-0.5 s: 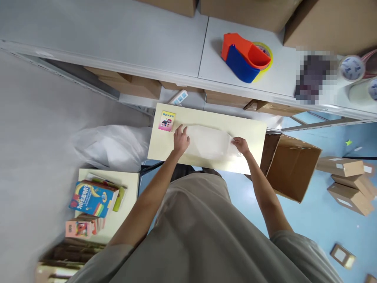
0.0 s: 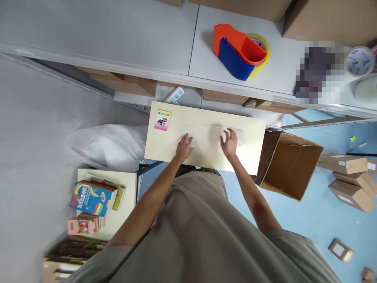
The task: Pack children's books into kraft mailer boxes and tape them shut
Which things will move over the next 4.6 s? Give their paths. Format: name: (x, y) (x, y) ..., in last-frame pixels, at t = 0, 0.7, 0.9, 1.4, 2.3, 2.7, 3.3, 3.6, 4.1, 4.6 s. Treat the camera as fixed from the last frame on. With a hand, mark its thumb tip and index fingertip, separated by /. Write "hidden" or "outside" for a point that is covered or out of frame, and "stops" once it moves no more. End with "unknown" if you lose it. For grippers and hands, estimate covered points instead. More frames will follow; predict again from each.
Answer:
white translucent foam wrap sheet: (207, 142) (213, 143) (217, 143) (217, 143) (217, 143) (215, 142) (216, 141) stops
small yellow and pink children's book: (163, 120) (163, 120) (163, 120) (163, 122) (191, 138) (190, 139) (191, 138) (191, 137) (191, 136) (202, 134)
left hand: (192, 148)/(192, 138) (189, 150)/(190, 133) (184, 143)/(188, 130) (158, 126)/(156, 122) (184, 140)/(185, 140) (178, 141)/(176, 139) (186, 143)/(184, 137) (191, 143)/(189, 137) (187, 143)/(185, 141) (204, 144)/(204, 142)
right hand: (221, 137)/(223, 131) (200, 150)/(199, 141) (199, 149)/(199, 140) (165, 140)/(164, 132) (194, 142)/(195, 143) (194, 143)/(196, 143) (194, 143)/(196, 143) (195, 143)/(192, 138) (192, 147)/(189, 142) (206, 142)/(203, 143)

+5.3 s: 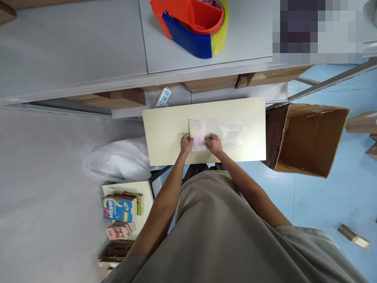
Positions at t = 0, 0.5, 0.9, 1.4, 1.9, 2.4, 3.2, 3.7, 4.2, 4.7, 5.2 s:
white translucent foam wrap sheet: (214, 134) (221, 129) (220, 133) (217, 131) (221, 131) (216, 128) (157, 122) (159, 129) stops
small yellow and pink children's book: (197, 134) (210, 129) (213, 134) (211, 132) (222, 132) (214, 128) (155, 122) (159, 130) stops
left hand: (192, 139)/(192, 135) (214, 138)/(212, 134) (207, 139)/(206, 134) (210, 137)/(207, 134) (218, 135)/(216, 130) (212, 137)/(210, 134) (154, 134)/(154, 127) (148, 169)/(147, 164) (137, 257)/(136, 252) outside outside
right hand: (207, 143)/(204, 140) (218, 138)/(215, 135) (219, 141)/(216, 137) (215, 142)/(211, 139) (231, 137)/(230, 133) (215, 140)/(218, 134) unknown

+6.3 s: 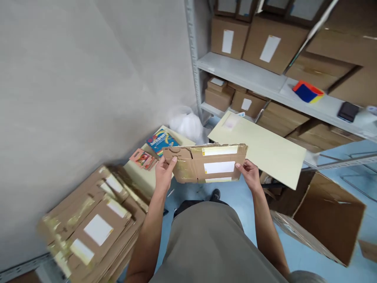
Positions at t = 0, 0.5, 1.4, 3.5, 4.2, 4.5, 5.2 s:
kraft mailer box with white labels: (206, 163) (252, 147) (263, 132) (266, 131) (270, 127) (267, 130) (267, 130)
left hand: (176, 156)/(175, 153) (237, 134)/(233, 131) (250, 124)/(250, 121) (257, 126)/(252, 124) (262, 127)/(259, 126) (255, 128)/(256, 119) (255, 126)/(255, 126)
right hand: (237, 164)/(236, 164) (278, 157)/(275, 157) (277, 141)/(273, 141) (281, 132)/(275, 136) (277, 136)/(277, 135) (280, 135)/(281, 133) (280, 134)/(275, 137)

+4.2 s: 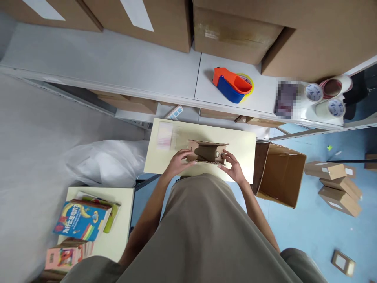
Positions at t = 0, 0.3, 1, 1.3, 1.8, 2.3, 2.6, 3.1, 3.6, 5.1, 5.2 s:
orange and blue tape dispenser: (233, 85) (233, 85) (233, 85) (233, 85) (233, 85) (233, 85) (233, 85) (229, 81) (206, 118) (197, 158) (195, 157)
left hand: (196, 162)/(195, 154) (193, 154)/(189, 140) (191, 151)/(192, 148) (190, 151)/(192, 148) (190, 148)/(192, 147) (190, 149)/(193, 147) (190, 136)/(194, 135) (205, 101)/(213, 96) (162, 128)/(156, 112) (178, 149)/(179, 152) (181, 149)/(181, 152)
right hand: (218, 166)/(219, 156) (222, 156)/(224, 148) (221, 156)/(219, 155) (220, 155)/(219, 155) (222, 154)/(220, 152) (221, 154)/(219, 151) (226, 141)/(229, 132) (224, 91)/(234, 84) (203, 132)/(209, 118) (186, 163)/(205, 164) (183, 160)/(202, 163)

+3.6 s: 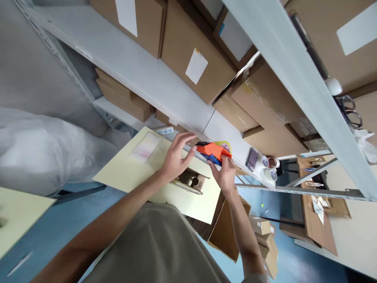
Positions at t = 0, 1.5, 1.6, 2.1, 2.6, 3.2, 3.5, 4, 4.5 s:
kraft mailer box with white labels: (191, 181) (191, 181) (191, 181) (182, 178) (184, 178) (186, 179) (187, 178) (190, 177) (192, 180)
orange and blue tape dispenser: (214, 153) (199, 180) (197, 179) (193, 177) (195, 180) (191, 180) (192, 181) (196, 180) (208, 185)
left hand: (195, 148)/(198, 137) (165, 167)/(162, 171) (167, 168)/(163, 171) (170, 173)/(169, 174) (171, 177)/(171, 170) (181, 184)/(180, 173) (186, 185)/(186, 163) (182, 178)/(186, 172) (181, 179)/(186, 170)
right hand: (209, 161)/(217, 153) (192, 181)/(204, 186) (189, 178)/(201, 185) (185, 177)/(199, 184) (188, 180)/(202, 186) (184, 181)/(196, 187) (187, 181)/(199, 186) (193, 181)/(203, 186) (204, 186)/(212, 190)

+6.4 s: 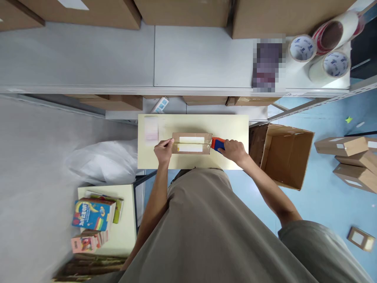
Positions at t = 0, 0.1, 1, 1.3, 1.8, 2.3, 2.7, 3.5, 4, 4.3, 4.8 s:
kraft mailer box with white labels: (191, 143) (192, 144) (192, 145) (192, 145) (192, 145) (193, 145) (192, 134) (193, 139) (195, 137) (195, 142) (195, 141)
orange and blue tape dispenser: (221, 145) (220, 145) (223, 97) (196, 61) (192, 64) stops
left hand: (172, 139)/(173, 140) (172, 139)/(174, 140) (185, 110)/(184, 99) (190, 84)/(194, 67) (168, 131)/(166, 126) (174, 141)/(175, 143) (171, 143)/(173, 141) (179, 140)/(177, 137) (179, 143)/(178, 142) (179, 141)/(175, 139) (176, 141)/(175, 140)
right hand: (219, 148)/(226, 148) (219, 149)/(225, 148) (219, 109)/(230, 105) (199, 80)/(201, 66) (202, 121)/(214, 108) (208, 142)/(209, 146) (207, 144)/(210, 143) (207, 138)/(209, 139) (214, 146)/(214, 147) (217, 143)/(217, 144) (214, 141)/(216, 141)

